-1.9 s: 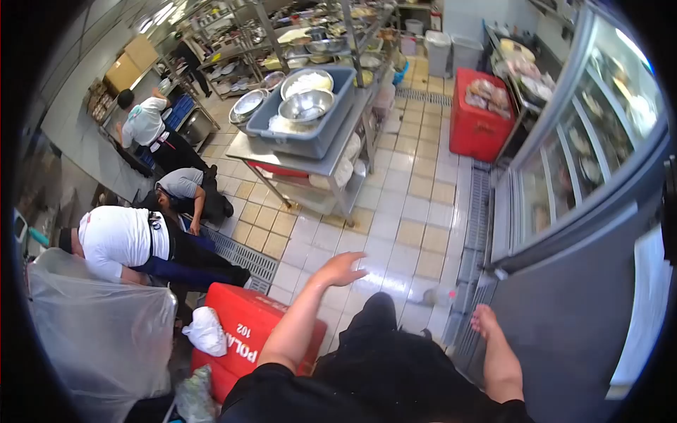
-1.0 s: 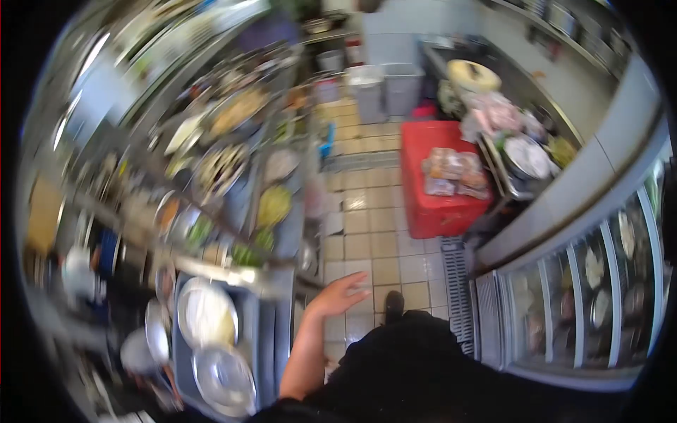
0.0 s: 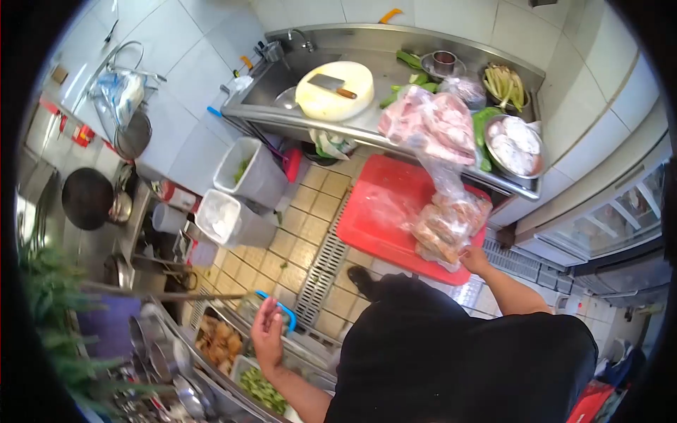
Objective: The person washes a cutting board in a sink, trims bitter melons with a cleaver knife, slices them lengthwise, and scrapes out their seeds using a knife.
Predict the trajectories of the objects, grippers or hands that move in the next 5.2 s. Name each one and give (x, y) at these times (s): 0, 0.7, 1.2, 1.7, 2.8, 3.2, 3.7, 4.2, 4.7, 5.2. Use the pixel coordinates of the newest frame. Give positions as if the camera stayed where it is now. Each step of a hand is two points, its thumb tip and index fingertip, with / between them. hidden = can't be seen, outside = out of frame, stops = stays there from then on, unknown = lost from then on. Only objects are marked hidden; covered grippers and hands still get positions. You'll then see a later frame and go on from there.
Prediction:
round white cutting board: (334, 90) (324, 84) (331, 72) (341, 52) (339, 43) (336, 44) (336, 50) (331, 46) stops
cleaver with wooden handle: (331, 85) (331, 85) (331, 85) (331, 85) (331, 85) (331, 85) (341, 54) (369, 65) (336, 73) (317, 66)
curved chrome faucet: (300, 38) (300, 38) (300, 38) (300, 44) (303, 45) (318, 33) stops
left hand: (280, 316)/(271, 299) (203, 204)/(201, 198) (249, 99)/(253, 97) (300, 54)/(299, 54) (306, 44)/(309, 51) (316, 24)/(314, 28) (321, 59)/(325, 63) (321, 57)/(326, 60) (311, 50)/(322, 64) (309, 53)/(321, 66)
right hand: (462, 259)/(461, 256) (315, 114)/(315, 100) (316, 101)/(320, 89) (318, 78)/(326, 69) (316, 69)/(325, 60) (312, 67)/(322, 59) (332, 57)/(340, 51) (350, 64)/(360, 61) (322, 64)/(332, 59) (305, 64)/(313, 62)

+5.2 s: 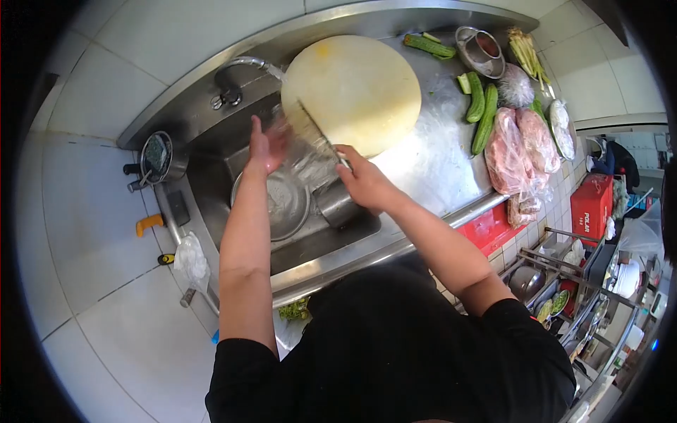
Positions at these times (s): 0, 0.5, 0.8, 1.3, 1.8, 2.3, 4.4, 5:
round white cutting board: (351, 96) (351, 96) (351, 96) (365, 103) (429, 162) stops
cleaver with wooden handle: (323, 137) (400, 101) (326, 123) (467, 163) (506, 185) (518, 201) (453, 171) (449, 171)
left hand: (252, 115)/(288, 121) (260, 110)/(290, 115) (253, 121)/(290, 124) (312, 114)/(308, 110) (437, 214)/(441, 186) (315, 89)/(301, 79) (208, 111)/(211, 110) (212, 109)/(207, 101)
right hand: (342, 167)/(341, 147) (405, 132)/(410, 114) (348, 153)/(344, 139) (472, 199)/(477, 178) (506, 222)/(515, 207) (530, 232)/(535, 220) (481, 197)/(482, 180) (477, 109)/(489, 105)

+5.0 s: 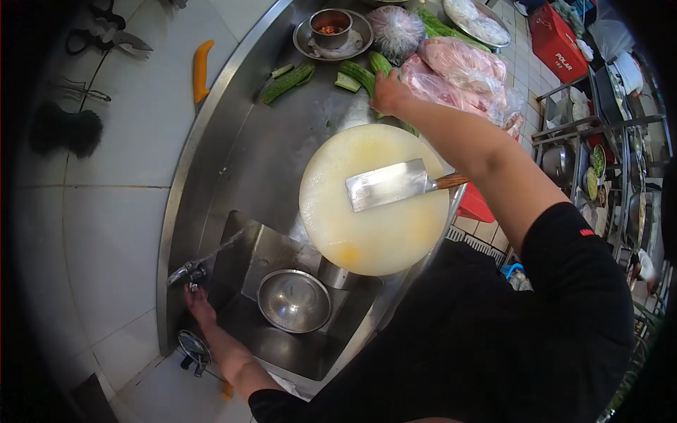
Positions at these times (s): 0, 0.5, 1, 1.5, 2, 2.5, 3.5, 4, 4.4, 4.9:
cleaver with wooden handle: (402, 184) (402, 184) (395, 184) (420, 182) (420, 201) (409, 204) (437, 197) (435, 178) (419, 163) (412, 163)
curved green bitter melon: (362, 76) (343, 96) (341, 153) (342, 219) (403, 246) (396, 250) (363, 203) (403, 194) (412, 196) (405, 195)
left hand: (197, 288)/(189, 282) (255, 269)/(234, 277) (332, 173)/(322, 144) (356, 216)/(341, 202) (413, 245)/(392, 227) (405, 246)/(385, 228) (374, 339)/(361, 331) (390, 206)/(377, 193) (395, 210)/(387, 201) (392, 210)/(384, 201)
right hand: (378, 97)/(386, 80) (368, 106)/(368, 80) (412, 165)/(409, 145) (465, 205)/(457, 188) (475, 229)/(473, 220) (464, 231)/(460, 224) (474, 215)/(469, 218) (472, 201)/(468, 201) (455, 184)/(453, 186) (444, 187)/(444, 188)

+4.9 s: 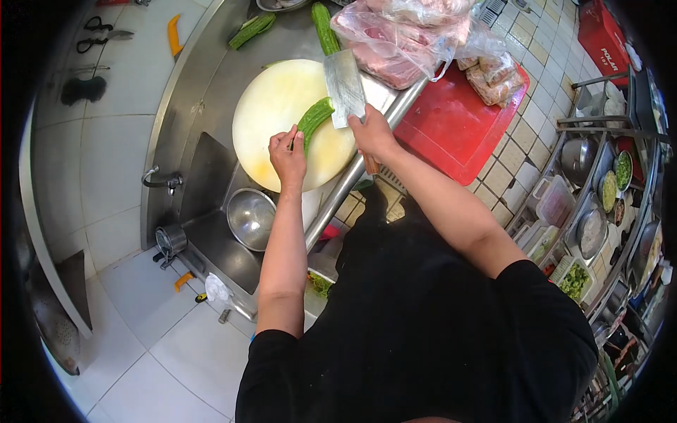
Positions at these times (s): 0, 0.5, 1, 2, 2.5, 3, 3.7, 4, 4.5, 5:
cleaver with wooden handle: (348, 97) (345, 109) (328, 119) (315, 139) (319, 173) (403, 130) (397, 147) (389, 145) (332, 129) (315, 150)
curved green bitter melon: (310, 121) (309, 121) (305, 119) (300, 129) (295, 128) (284, 98) (258, 64) stops
short green bitter melon: (252, 32) (252, 32) (252, 32) (252, 32) (252, 32) (252, 32) (258, 25) (246, 34) (279, 156) (283, 166)
left hand: (300, 134)/(296, 126) (301, 134)/(297, 126) (299, 134)/(294, 126) (300, 162)/(293, 155) (294, 163)/(280, 154) (287, 121)/(269, 115) (260, 37)/(250, 25) (248, 51)/(241, 38) (283, 174)/(284, 153) (285, 174)/(289, 164)
right hand: (351, 117)/(359, 120) (350, 127)/(359, 127) (335, 141)/(345, 141) (329, 155)/(339, 150) (331, 184)/(339, 176) (417, 155)/(420, 147) (407, 175)/(418, 180) (400, 174)/(411, 179) (363, 154)/(366, 145) (360, 168)/(356, 161)

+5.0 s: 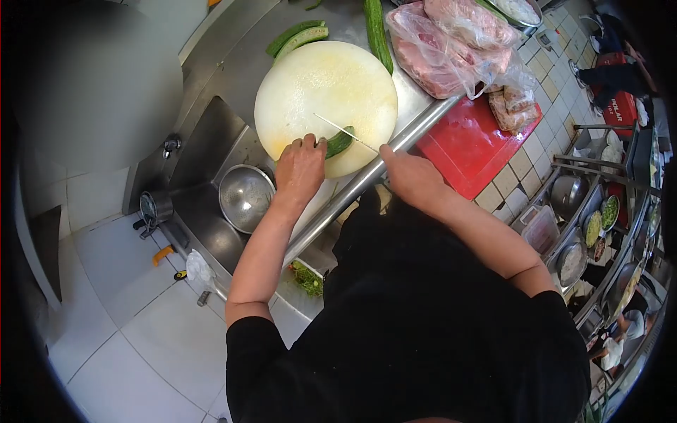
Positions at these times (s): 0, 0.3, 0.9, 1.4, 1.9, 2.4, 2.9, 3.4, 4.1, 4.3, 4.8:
cleaver with wooden handle: (354, 137) (361, 134) (415, 133) (417, 132) (403, 96) (390, 78) (382, 81) (377, 97) (360, 106) (357, 106) (348, 140)
short green bitter melon: (331, 146) (325, 147) (317, 110) (317, 110) (358, 100) (360, 99) (355, 100) (351, 101) (345, 99) (338, 107) (341, 112)
left hand: (315, 156)/(320, 146) (311, 156)/(312, 138) (360, 133)/(358, 120) (282, 226)/(272, 216) (340, 116)/(334, 101) (339, 117)/(336, 102) (340, 118)/(336, 103) (339, 117)/(335, 101) (336, 117)/(332, 103) (323, 133)/(321, 119) (322, 133)/(319, 127)
right hand: (397, 166)/(394, 158) (396, 158)/(396, 151) (431, 154)/(434, 153) (433, 153)/(435, 155) (408, 117)/(406, 116) (389, 97)/(391, 99) (385, 101)/(388, 102) (382, 118)/(383, 117) (367, 128)/(370, 129) (364, 123)/(367, 124) (356, 159)/(360, 156)

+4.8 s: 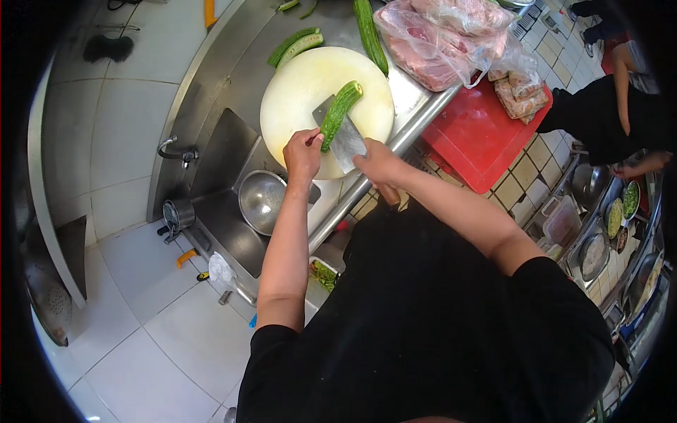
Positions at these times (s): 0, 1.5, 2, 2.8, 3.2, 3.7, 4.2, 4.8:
cleaver with wooden handle: (346, 141) (428, 135) (442, 153) (391, 123) (350, 132) (349, 140) (344, 130) (330, 153)
short green bitter melon: (337, 114) (297, 42) (281, 48) stops
long green bitter melon: (370, 35) (370, 35) (363, 28) (280, 163) (300, 187) (287, 193) (289, 212) (295, 204)
left hand: (322, 136)/(319, 131) (298, 45)/(283, 36) (377, 32)/(366, 32) (276, 148)/(280, 141) (301, 180)/(304, 177) (289, 185)/(295, 181) (310, 206)/(296, 189) (312, 204)/(300, 188)
right hand: (355, 158)/(360, 155) (444, 163)/(450, 158) (455, 183)/(459, 171) (417, 150)/(419, 138) (379, 159)/(384, 153) (380, 155)/(380, 146) (374, 148)/(377, 138) (360, 166)/(364, 158)

